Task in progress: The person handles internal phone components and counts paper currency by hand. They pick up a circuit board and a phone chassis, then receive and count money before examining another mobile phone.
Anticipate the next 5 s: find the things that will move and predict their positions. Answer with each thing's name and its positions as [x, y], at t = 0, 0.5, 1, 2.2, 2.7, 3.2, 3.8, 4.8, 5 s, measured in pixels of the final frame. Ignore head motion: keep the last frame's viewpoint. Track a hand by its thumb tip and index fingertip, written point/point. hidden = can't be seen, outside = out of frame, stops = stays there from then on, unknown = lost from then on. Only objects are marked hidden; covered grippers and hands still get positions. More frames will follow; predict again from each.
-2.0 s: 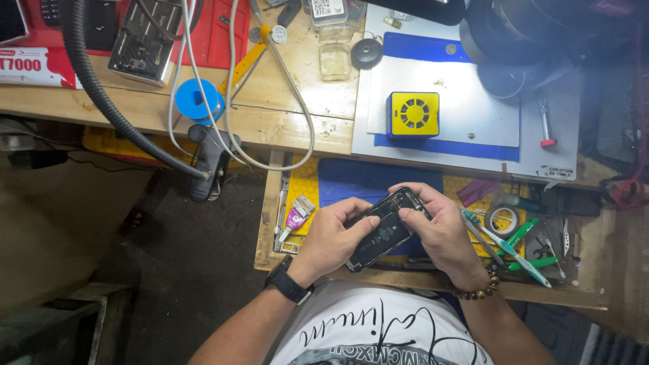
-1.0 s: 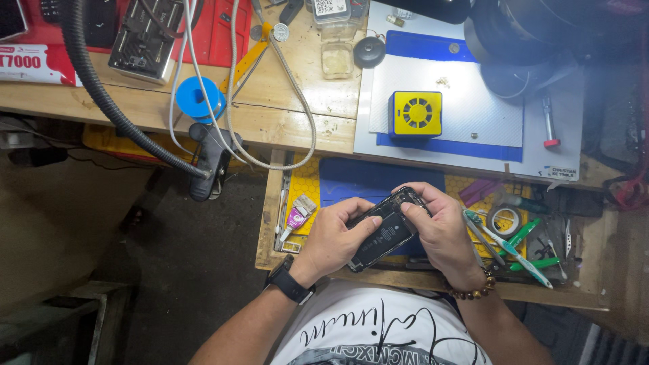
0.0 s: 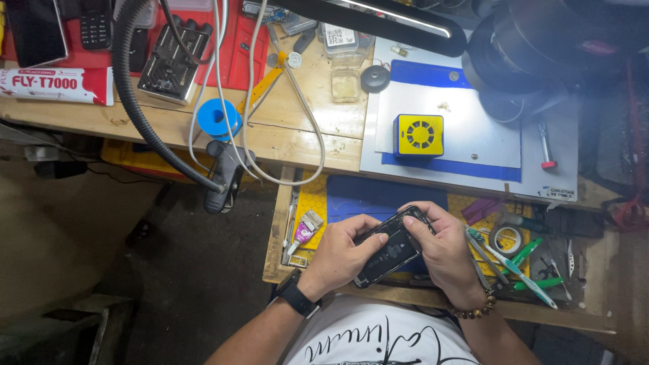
opened phone chassis with exposed battery: [391, 247] [391, 252] [392, 252] [389, 253] [354, 233] [341, 227] [345, 228] [396, 247] [406, 243]
green and white toothbrush: [512, 268] [512, 268] [512, 268] [512, 268] [512, 268] [517, 261] [563, 276] stops
gray metal tweezers: [489, 261] [489, 261] [489, 261] [489, 261] [482, 249] [475, 235] [527, 255] stops
left hand: [385, 237]/[386, 233] [385, 240]/[386, 236] [385, 241]/[386, 236] [381, 242]/[385, 237] [335, 230]/[336, 219] [327, 227]/[326, 221] [331, 227]/[328, 222] [383, 250]/[382, 237] [397, 260]/[394, 249]
right hand: [408, 218]/[400, 213] [408, 220]/[401, 216] [409, 223]/[402, 216] [409, 229]/[401, 213] [428, 262]/[431, 238] [483, 252]/[489, 242] [452, 239]/[455, 230] [389, 295]/[419, 231] [407, 283]/[421, 223]

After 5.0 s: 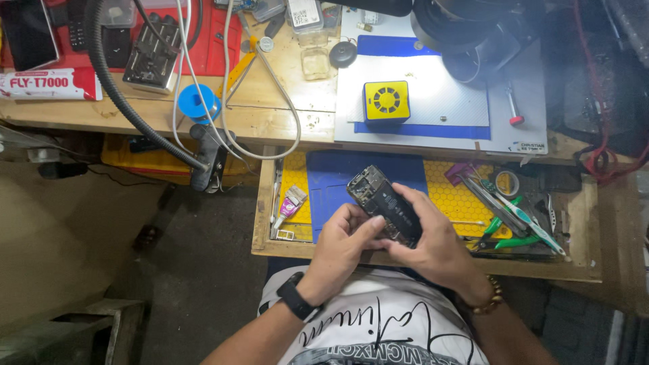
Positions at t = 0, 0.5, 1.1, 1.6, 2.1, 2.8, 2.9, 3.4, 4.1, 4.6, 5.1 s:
opened phone chassis with exposed battery: [385, 207] [414, 200] [420, 206] [376, 205] [373, 202] [374, 200] [374, 200] [374, 200] [374, 200] [372, 194] [364, 186]
left hand: [378, 222]/[375, 214] [330, 210]/[318, 185] [339, 209]/[336, 188] [344, 223]/[339, 186] [350, 223]/[343, 175] [372, 255]/[363, 211] [372, 256]/[363, 210] [372, 260]/[361, 211] [374, 260]/[360, 213] [375, 261]/[358, 216] [339, 275]/[328, 246]
right hand: [387, 243]/[396, 186] [414, 233]/[421, 176] [418, 237]/[429, 186] [392, 232]/[382, 188] [388, 231]/[380, 184] [424, 246]/[425, 237] [426, 244]/[426, 236] [400, 235]/[385, 219] [389, 227]/[393, 187] [387, 215]/[392, 179] [387, 230]/[390, 203]

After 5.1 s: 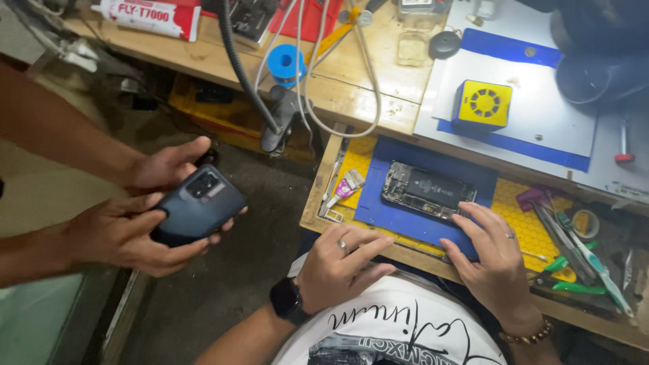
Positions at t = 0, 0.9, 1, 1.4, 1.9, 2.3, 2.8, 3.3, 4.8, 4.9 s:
dark smartphone with cracked screen: [198, 207] [198, 207] [198, 207] [198, 207] [198, 207] [198, 207] [198, 207] [198, 207] [314, 249] [327, 248]
left hand: [392, 272]/[391, 241] [333, 284]/[331, 261] [333, 284]/[330, 262] [334, 282]/[329, 262] [334, 283]/[329, 263] [333, 283]/[329, 264] [311, 285]/[291, 275] [210, 244]/[189, 202] [283, 190]/[335, 221] [298, 193]/[353, 232]
right hand: [444, 241]/[457, 215] [437, 242]/[446, 218] [437, 243]/[446, 218] [437, 243]/[446, 219] [436, 243]/[444, 219] [435, 243]/[443, 219] [385, 262]/[385, 223] [285, 222]/[281, 213] [368, 226]/[337, 201] [373, 221]/[341, 198]

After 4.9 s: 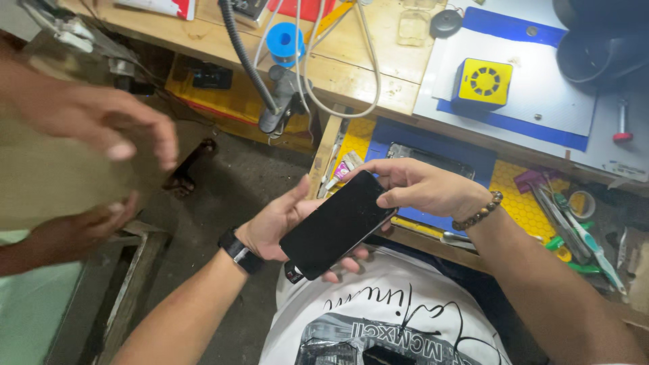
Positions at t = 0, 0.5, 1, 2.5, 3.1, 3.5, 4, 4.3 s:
opened phone chassis with exposed battery: [431, 165] [426, 176] [423, 173] [478, 183] stops
dark smartphone with cracked screen: [338, 225] [349, 208] [367, 194] [429, 193] [423, 186] [419, 184] stops
left hand: [302, 177]/[359, 215] [316, 186]/[363, 197] [321, 177]/[374, 181] [410, 199]/[399, 168] [406, 206]/[399, 161] [400, 200]/[409, 172] [396, 197]/[408, 169] [395, 197]/[408, 170]
right hand: [379, 204]/[346, 182] [433, 186]/[440, 149] [432, 200]/[449, 153] [405, 242]/[412, 198] [408, 241]/[404, 193] [425, 226]/[414, 188] [431, 218]/[417, 186] [431, 221]/[417, 187]

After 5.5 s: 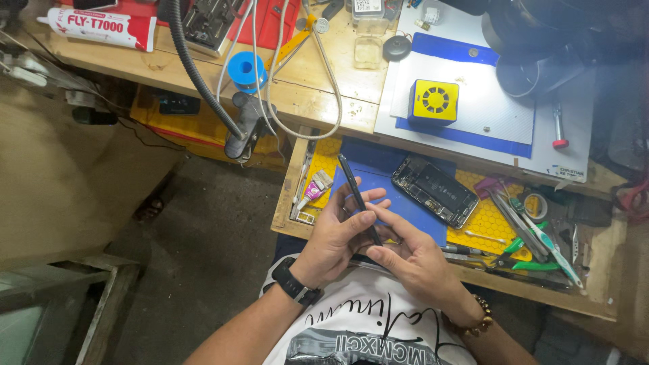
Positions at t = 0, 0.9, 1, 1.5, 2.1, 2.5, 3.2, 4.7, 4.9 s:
dark smartphone with cracked screen: [360, 203] [361, 202] [361, 203] [373, 200] [377, 200] [381, 203] [381, 212] [395, 205] [396, 205]
left hand: [368, 213]/[362, 180] [365, 204]/[365, 187] [367, 203]/[366, 187] [354, 196]/[360, 171] [363, 197]/[362, 171] [363, 196]/[366, 166] [366, 201]/[354, 156] [368, 206]/[359, 162] [369, 206]/[360, 162]
right hand: [372, 250]/[369, 209] [374, 251]/[371, 212] [378, 246]/[375, 209] [394, 223]/[398, 184] [395, 221]/[399, 192] [401, 218]/[398, 191] [396, 221]/[376, 206] [431, 199]/[380, 205] [431, 200]/[381, 205]

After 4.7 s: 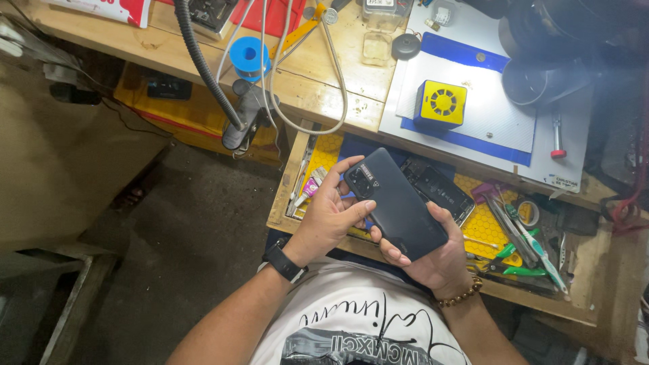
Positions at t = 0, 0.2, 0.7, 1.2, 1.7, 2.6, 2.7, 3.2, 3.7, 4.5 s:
dark smartphone with cracked screen: [396, 205] [397, 205] [387, 193] [380, 191] [362, 190] [358, 198] [360, 200] [361, 200] [365, 196] [367, 193]
left hand: [370, 205]/[362, 160] [371, 205]/[363, 160] [356, 205]/[372, 179] [364, 200]/[373, 187] [342, 174]/[359, 160] [360, 184]/[365, 165] [364, 187]/[368, 167] [364, 188]/[367, 169] [341, 178]/[360, 164] [341, 174]/[367, 164]
right hand: [433, 201]/[381, 204] [433, 202]/[382, 205] [373, 232]/[408, 182] [362, 235]/[410, 180] [353, 257]/[392, 183] [358, 268]/[396, 194] [357, 271]/[393, 195] [356, 269]/[390, 197] [367, 257]/[393, 189] [367, 255]/[393, 185]

